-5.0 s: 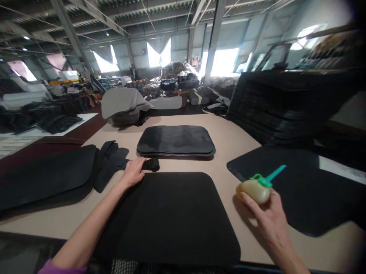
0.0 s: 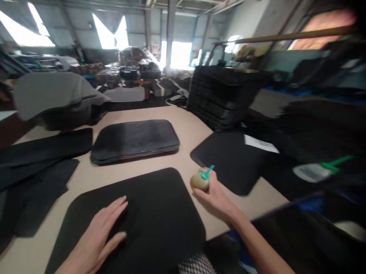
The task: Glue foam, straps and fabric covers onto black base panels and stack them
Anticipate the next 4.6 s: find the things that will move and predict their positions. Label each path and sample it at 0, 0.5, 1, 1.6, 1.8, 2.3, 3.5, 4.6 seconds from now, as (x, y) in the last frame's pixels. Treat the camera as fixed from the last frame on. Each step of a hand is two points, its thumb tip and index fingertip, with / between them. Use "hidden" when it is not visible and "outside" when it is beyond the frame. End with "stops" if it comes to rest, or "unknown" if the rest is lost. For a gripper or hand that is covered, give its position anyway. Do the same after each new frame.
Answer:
glue bottle with green nozzle: (201, 180) (214, 182) (168, 192) (72, 257) (70, 248) outside (156, 170) (235, 213)
left hand: (119, 229)/(126, 203) (129, 240)/(140, 220) (140, 257)/(148, 232) outside/(141, 233) outside/(139, 231) outside/(130, 225) (141, 273)/(141, 229) (143, 265)/(145, 228)
right hand: (197, 190)/(202, 172) (219, 188)/(213, 175) (170, 196)/(170, 180) outside/(80, 227) (62, 272)/(77, 222) outside/(49, 253) (150, 173)/(158, 159) (232, 216)/(230, 196)

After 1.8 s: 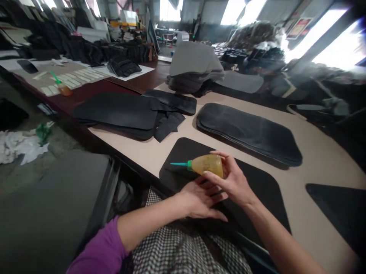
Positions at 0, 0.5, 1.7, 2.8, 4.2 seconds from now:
glue bottle with green nozzle: (206, 165) (178, 162) (291, 166) outside (202, 180)
left hand: (227, 223)/(224, 196) (227, 221)/(224, 186) (230, 221)/(232, 196) (224, 217)/(234, 199) (186, 154)/(186, 160)
right hand: (204, 173)/(210, 154) (186, 174)/(190, 158) (269, 165)/(282, 159) outside (188, 172)/(197, 163)

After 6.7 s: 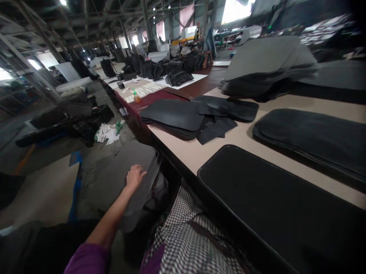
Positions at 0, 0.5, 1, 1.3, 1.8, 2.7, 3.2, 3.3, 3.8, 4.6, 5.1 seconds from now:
grey foam sheet: (123, 179) (119, 177) (104, 153) (234, 183) hidden (343, 225) (323, 220) (315, 217) (312, 217) (301, 221) (306, 219)
left hand: (145, 172)/(143, 173) (143, 167)/(141, 167) (105, 140)/(110, 139) (216, 240)/(229, 240) (205, 186)/(222, 197) (234, 166)/(227, 153) (229, 167)/(223, 156) (228, 167)/(222, 156) (228, 168)/(223, 158) (218, 166)/(219, 154) (249, 199)/(272, 191)

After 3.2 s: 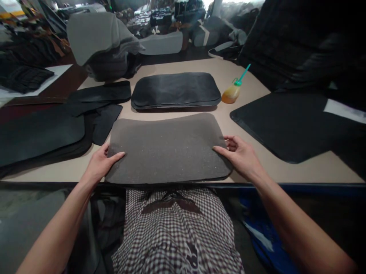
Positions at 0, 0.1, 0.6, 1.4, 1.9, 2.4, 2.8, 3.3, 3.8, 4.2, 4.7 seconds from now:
left hand: (125, 153)/(119, 146) (125, 154)/(119, 146) (126, 154)/(121, 147) (120, 158)/(117, 146) (148, 165)/(153, 148) (154, 168)/(160, 151) stops
right hand: (215, 147)/(219, 139) (213, 148)/(218, 140) (211, 149)/(217, 141) (210, 152)/(208, 145) (212, 150)/(208, 147) (225, 149)/(227, 151) (224, 150)/(226, 155) (229, 139)/(231, 146) (226, 153)/(229, 155) (228, 152)/(233, 154) (229, 156)/(215, 153)

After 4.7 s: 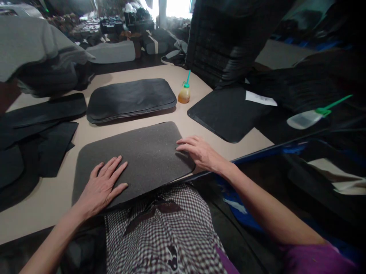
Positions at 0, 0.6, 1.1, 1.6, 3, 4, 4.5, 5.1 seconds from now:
glue bottle with green nozzle: (184, 94) (184, 94) (184, 94) (184, 94) (184, 94) (184, 94) (185, 93) (193, 84)
right hand: (190, 152)/(178, 152) (186, 167)/(177, 173) (193, 168)/(176, 170) (151, 169)/(144, 152) (172, 124)/(175, 114) (172, 161)/(175, 144) (181, 94)/(186, 91) (187, 78)/(192, 79)

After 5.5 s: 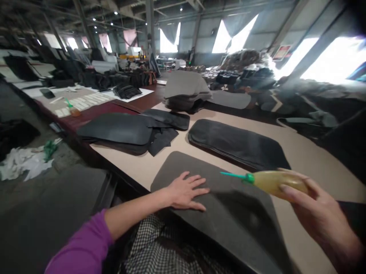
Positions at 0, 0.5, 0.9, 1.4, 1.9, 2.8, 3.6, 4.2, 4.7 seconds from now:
glue bottle with green nozzle: (277, 183) (182, 178) (178, 182) (182, 187) (182, 173) (209, 155) (279, 184) (364, 240) outside
left hand: (206, 210)/(210, 189) (207, 224)/(203, 199) (206, 223)/(202, 193) (205, 219)/(201, 193) (206, 220)/(204, 195) (208, 220)/(207, 196) (195, 185)/(196, 171) (203, 192)/(206, 177) (217, 212)/(223, 196)
right hand: (285, 184)/(282, 172) (179, 185)/(185, 168) (172, 185)/(179, 170) (176, 185)/(183, 175) (176, 175)/(184, 164) (203, 152)/(213, 147) (274, 180)/(287, 177) (363, 231)/outside outside

